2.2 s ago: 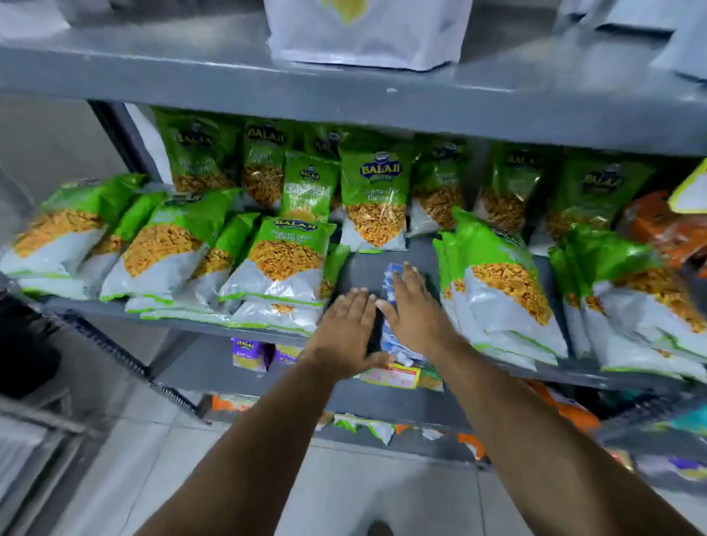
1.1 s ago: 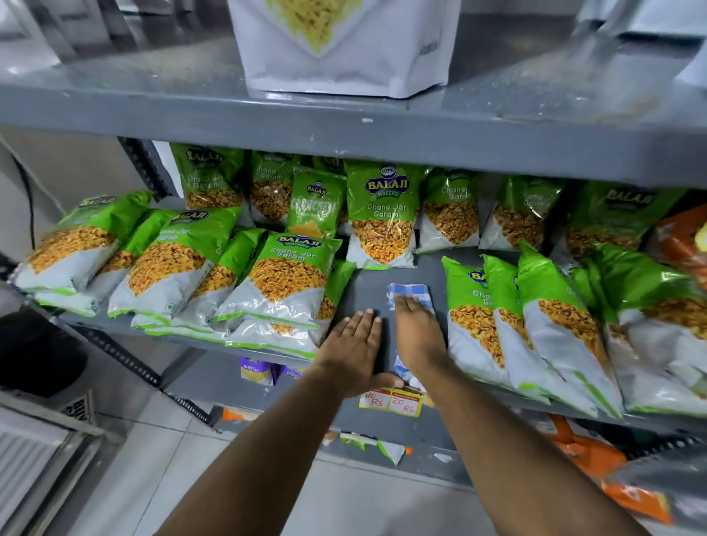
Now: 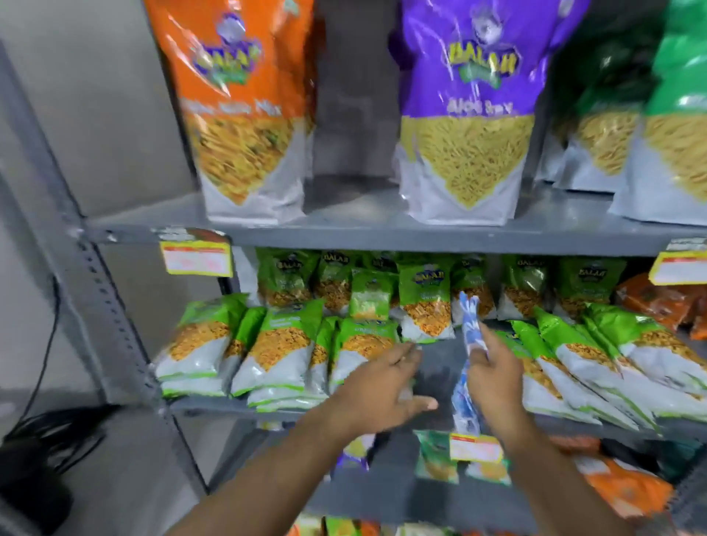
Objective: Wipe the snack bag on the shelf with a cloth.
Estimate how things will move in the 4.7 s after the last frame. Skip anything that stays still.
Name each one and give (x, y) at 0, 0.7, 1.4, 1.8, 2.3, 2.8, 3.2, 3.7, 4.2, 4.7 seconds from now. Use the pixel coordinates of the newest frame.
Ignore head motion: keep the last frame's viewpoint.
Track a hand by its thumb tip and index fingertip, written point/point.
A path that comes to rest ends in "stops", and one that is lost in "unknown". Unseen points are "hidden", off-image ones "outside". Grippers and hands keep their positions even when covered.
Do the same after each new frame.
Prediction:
blue and white checked cloth: (468, 362) (156, 204) (177, 212) (201, 217) (202, 211) (194, 203) (200, 202) (208, 203) (208, 198) (216, 193)
left hand: (442, 399)/(417, 343) (27, 51)/outside (18, 15)/outside (12, 12)/outside (17, 16)/outside (2, 5)/outside (3, 8)/outside outside (19, 25)/outside (36, 82)/outside
right hand: (477, 348)/(472, 322) (152, 171)/(141, 125) (167, 176)/(174, 171) (173, 183)/(201, 201) (191, 197)/(202, 205) (180, 184)/(192, 188) (187, 187)/(198, 192) (190, 179)/(203, 188) (193, 179)/(205, 180) (200, 180)/(212, 185)

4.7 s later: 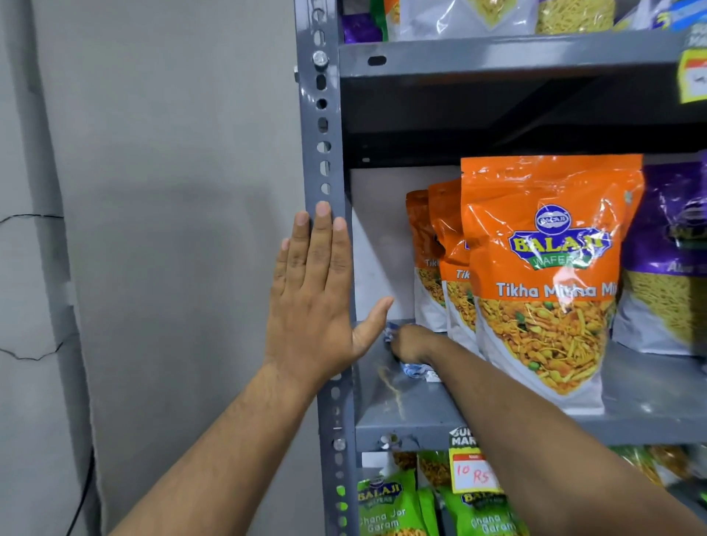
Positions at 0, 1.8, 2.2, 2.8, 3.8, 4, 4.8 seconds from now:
blue and white checked cloth: (411, 360) hidden hidden (382, 355) (369, 390) (380, 385) (374, 412)
left hand: (385, 288)/(332, 216) (358, 282)/(327, 224) (359, 280)/(331, 222) (352, 279)/(327, 223) (365, 282)/(330, 224) (363, 278)/(332, 221) (369, 281)/(332, 224)

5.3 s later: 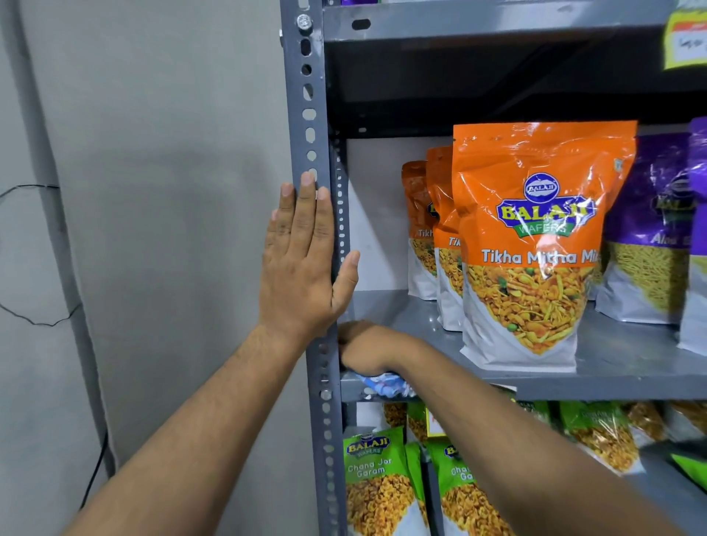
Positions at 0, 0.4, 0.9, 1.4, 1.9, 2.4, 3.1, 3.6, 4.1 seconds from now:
blue and white checked cloth: (387, 384) (425, 400) (431, 409) (425, 407) (403, 424) (418, 386) (390, 333) (386, 344) (380, 359)
left hand: (352, 244)/(316, 188) (350, 243)/(318, 188) (351, 245)/(318, 188) (356, 247)/(319, 188) (356, 249)/(318, 188) (359, 251)/(317, 189) (364, 253)/(316, 188) (349, 250)/(318, 188) (345, 251)/(317, 189)
right hand: (337, 350)/(332, 355) (373, 374)/(351, 356) (401, 386)/(361, 361) (384, 368)/(367, 354) (346, 371)/(337, 356) (390, 338)/(389, 343) (382, 315)/(391, 298) unknown

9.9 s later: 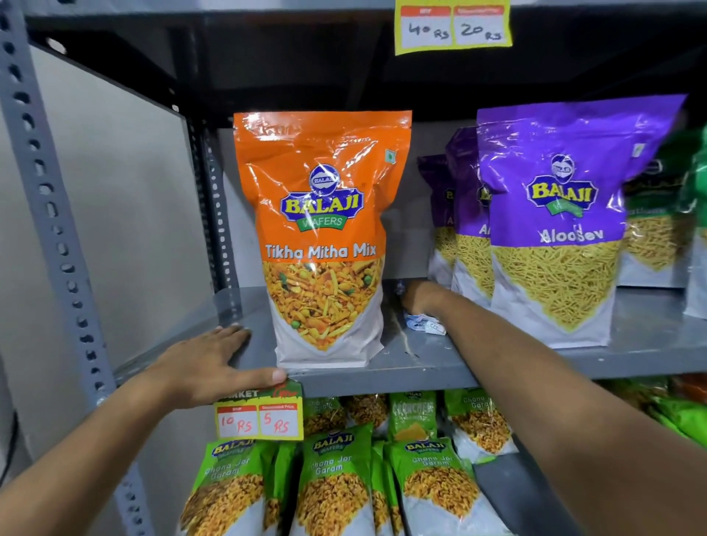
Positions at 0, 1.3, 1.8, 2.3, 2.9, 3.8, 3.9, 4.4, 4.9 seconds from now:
blue and white checked cloth: (422, 319) (404, 297) (400, 303) (414, 321) (444, 345) (446, 356) (452, 361) (485, 401) (484, 403)
right hand: (409, 302)/(409, 299) (377, 282)/(374, 276) (373, 284)/(374, 284) (373, 297)/(367, 301) (407, 315)/(416, 333) (393, 330)/(399, 345) (400, 336)/(399, 348) (438, 359)/(407, 340) (438, 381)/(414, 334)

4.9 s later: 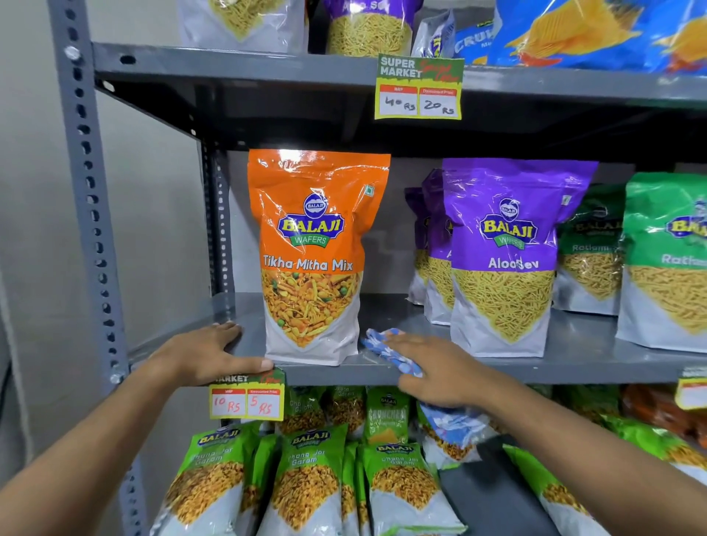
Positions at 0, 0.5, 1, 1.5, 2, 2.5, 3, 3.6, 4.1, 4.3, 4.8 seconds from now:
blue and white checked cloth: (433, 398) (432, 395) (434, 394) (415, 391) (413, 366) (433, 415) (404, 417) (427, 403) (409, 408) (422, 369) (421, 408)
right hand: (396, 377)/(381, 339) (402, 358)/(383, 344) (401, 357)/(376, 356) (387, 343)/(387, 353) (392, 324)/(403, 340) (397, 365)/(372, 358) (376, 362)/(365, 353) (398, 356)/(379, 349) (390, 362)/(373, 351) (411, 320)/(398, 325) (396, 353)/(387, 343)

